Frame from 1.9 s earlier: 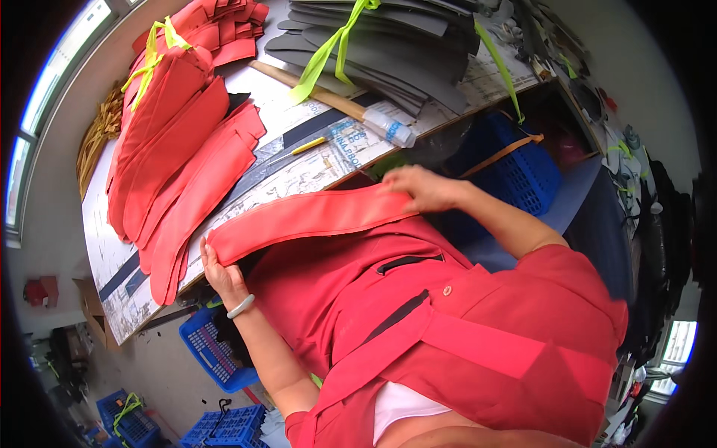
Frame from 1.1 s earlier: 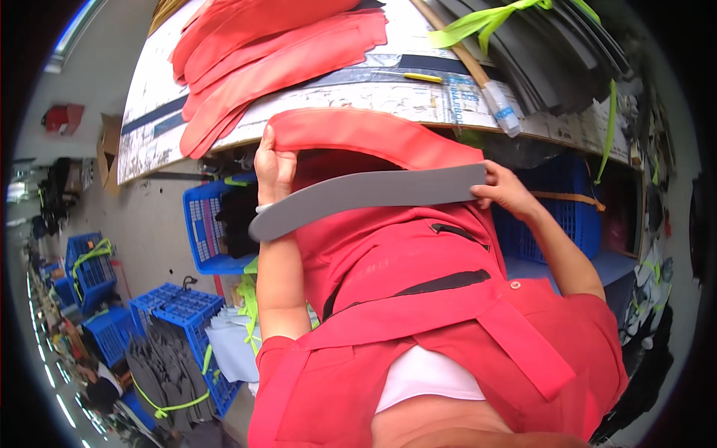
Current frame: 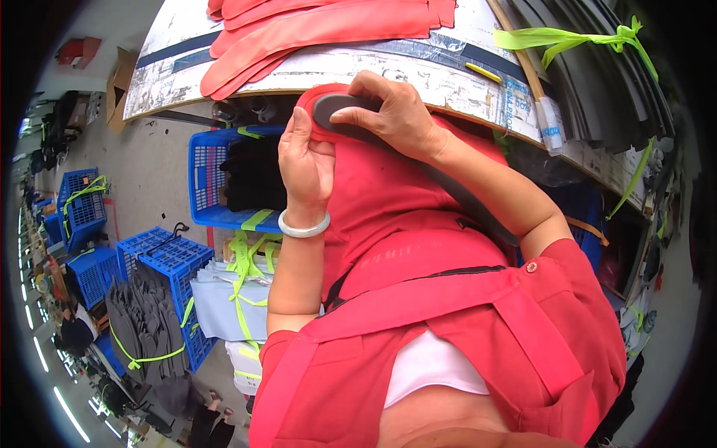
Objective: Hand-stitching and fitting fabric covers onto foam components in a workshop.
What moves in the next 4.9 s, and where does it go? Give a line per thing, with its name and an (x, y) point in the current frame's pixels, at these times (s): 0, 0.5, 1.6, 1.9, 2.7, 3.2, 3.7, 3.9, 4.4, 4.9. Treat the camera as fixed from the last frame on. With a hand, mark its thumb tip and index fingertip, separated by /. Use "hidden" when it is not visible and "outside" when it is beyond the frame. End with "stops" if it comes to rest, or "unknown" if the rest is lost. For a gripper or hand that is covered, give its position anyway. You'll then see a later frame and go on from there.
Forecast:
red and black fabric strap cover: (431, 123) (438, 128) (433, 140) (437, 144) (418, 142) (314, 118) (281, 153) (311, 140) (303, 140) (302, 133)
grey foam strip: (439, 179) (433, 186) (422, 191) (419, 188) (419, 199) (414, 190) (405, 190) (410, 195) (413, 187) (407, 192)
left hand: (293, 107)/(320, 93) (301, 121)/(328, 101) (333, 155)/(345, 145) (329, 152)/(343, 140) (332, 151)/(333, 143) (286, 144)/(312, 124) (315, 115)/(341, 100) (299, 121)/(309, 113) (316, 115)/(337, 113) (327, 122)/(334, 121)
right hand: (338, 121)/(355, 97) (341, 126)/(359, 110) (337, 172)/(347, 159) (336, 168)/(338, 157) (350, 158)/(350, 149) (332, 133)/(330, 120) (324, 117)/(308, 79) (327, 152)/(313, 114) (357, 162)/(337, 144) (361, 168)/(341, 153)

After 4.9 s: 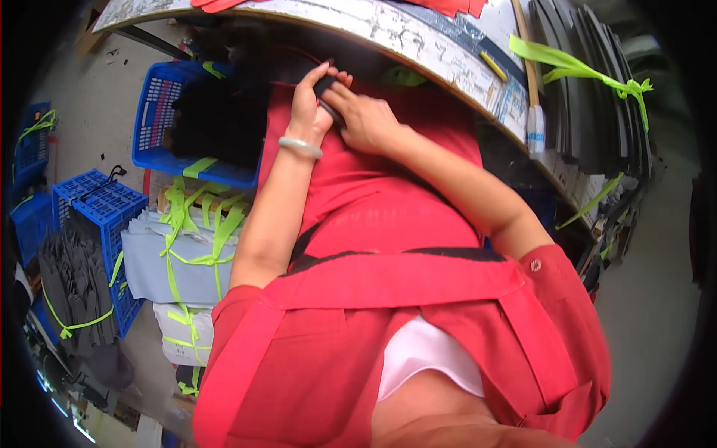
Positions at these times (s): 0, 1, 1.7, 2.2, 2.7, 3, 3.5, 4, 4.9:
red and black fabric strap cover: (291, 69) (274, 67) (277, 63) (281, 62) (279, 58) (280, 61) (281, 62) (280, 61) (289, 62)
grey foam strip: (387, 157) (384, 157) (376, 153) (379, 161) (369, 150) (332, 115) (326, 110) (337, 123) (324, 106)

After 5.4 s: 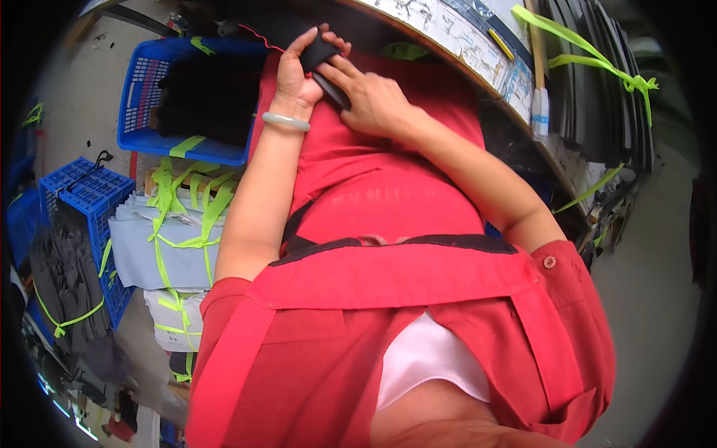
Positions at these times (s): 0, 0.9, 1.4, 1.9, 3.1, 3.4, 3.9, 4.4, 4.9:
red and black fabric strap cover: (286, 31) (290, 30) (289, 36) (288, 38) (302, 42) (305, 42) (312, 53) (307, 51) (209, 38)
grey foam strip: (333, 92) (318, 80) (328, 95) (318, 80) (333, 97) (329, 87) (320, 81) hidden hidden
left hand: (311, 31)/(325, 29) (314, 34)/(330, 35) (311, 35)/(324, 34) (318, 35)/(328, 36) (312, 38)/(320, 35) (320, 39)/(333, 35) (313, 39)/(325, 36) (304, 38)/(321, 35) (270, 78)/(283, 67)
right hand: (349, 105)/(325, 70) (335, 90)/(315, 62) (342, 105)/(325, 74) (333, 90)/(323, 74) (352, 112)/(341, 89) (343, 79)/(331, 72) (346, 86)/(329, 72) (319, 68)/(307, 65) (319, 63)/(310, 40)

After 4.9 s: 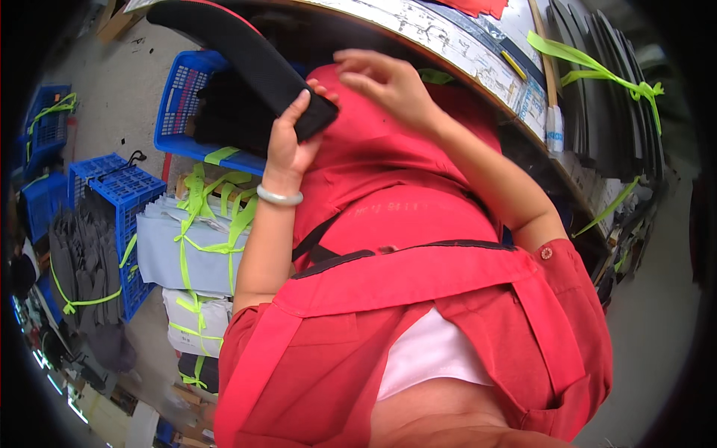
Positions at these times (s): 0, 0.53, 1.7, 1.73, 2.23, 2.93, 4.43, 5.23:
red and black fabric strap cover: (249, 53) (388, 41) (244, 34) (246, 32) (261, 43) (237, 68) (311, 57) (418, 117)
left hand: (303, 94)/(314, 84) (407, 151)/(412, 173) (327, 84)/(332, 84) (331, 86)/(336, 84) (347, 115)/(351, 125) (296, 85)/(305, 89) (299, 40)/(285, 32) (364, 75)/(360, 61)
right hand: (347, 81)/(339, 60) outside (347, 100)/(359, 99) (347, 94)/(355, 96) (341, 84)/(344, 80) (397, 72)/(390, 66) (364, 75)/(362, 61) (366, 59)/(376, 71)

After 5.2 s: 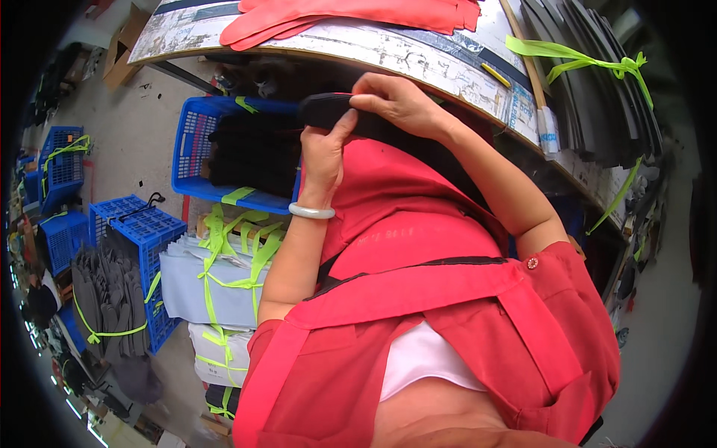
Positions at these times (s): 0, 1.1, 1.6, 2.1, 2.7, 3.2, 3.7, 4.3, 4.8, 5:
red and black fabric strap cover: (409, 143) (421, 168) (419, 166) (195, 206) (335, 128) (323, 138) (319, 142) (330, 149) (321, 157) (324, 157)
yellow-handled awl: (495, 74) (495, 74) (495, 74) (485, 59) (429, 105) (395, 114) (395, 106) (389, 131) (389, 135) (384, 135)
left hand: (355, 112)/(350, 98) (349, 124)/(354, 127) (335, 132)/(341, 103) (59, 279)/(55, 216) (348, 103)/(353, 98) (337, 113)/(343, 112) (329, 111)/(338, 104) (351, 137)/(356, 127) (346, 143)/(349, 133) (346, 144)/(350, 133)
right hand: (354, 97)/(365, 106) (341, 110)/(350, 117) (364, 125)/(358, 141) (470, 59)/(475, 53) (396, 117)/(387, 113) (363, 126)/(356, 124) (376, 112)/(368, 121) (374, 136)/(366, 140) (383, 144)/(379, 142) (379, 144)/(374, 141)

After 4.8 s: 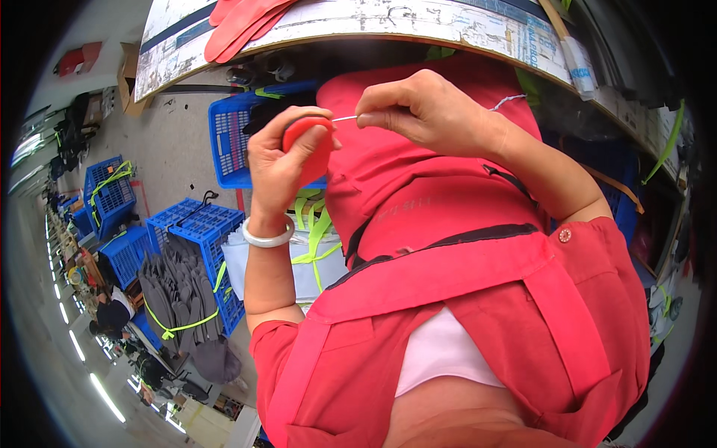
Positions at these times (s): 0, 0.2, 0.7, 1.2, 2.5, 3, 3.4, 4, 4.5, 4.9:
red and black fabric strap cover: (310, 151) (313, 150) (320, 146) (351, 116) (267, 101) (250, 105) (262, 110) (266, 122) (297, 122) (309, 131)
yellow-handled awl: (370, 114) (367, 114) (382, 55) (506, 8) stops
left hand: (331, 131)/(335, 119) (331, 132)/(335, 119) (339, 125)/(341, 107) (373, 113)/(351, 74) (318, 127)/(322, 122) (343, 134)/(350, 128) (310, 118)/(321, 112) (302, 107)/(317, 95) (277, 116)/(289, 106) (229, 153)/(238, 145)
right hand: (367, 124)/(367, 120) (364, 124)/(363, 120) (394, 58)/(385, 55) (363, 92)/(363, 90) (335, 153)/(345, 152) (335, 124)/(349, 125) (330, 126)/(346, 125) (345, 109)/(339, 108) (380, 102)/(382, 101) (377, 119)/(370, 116)

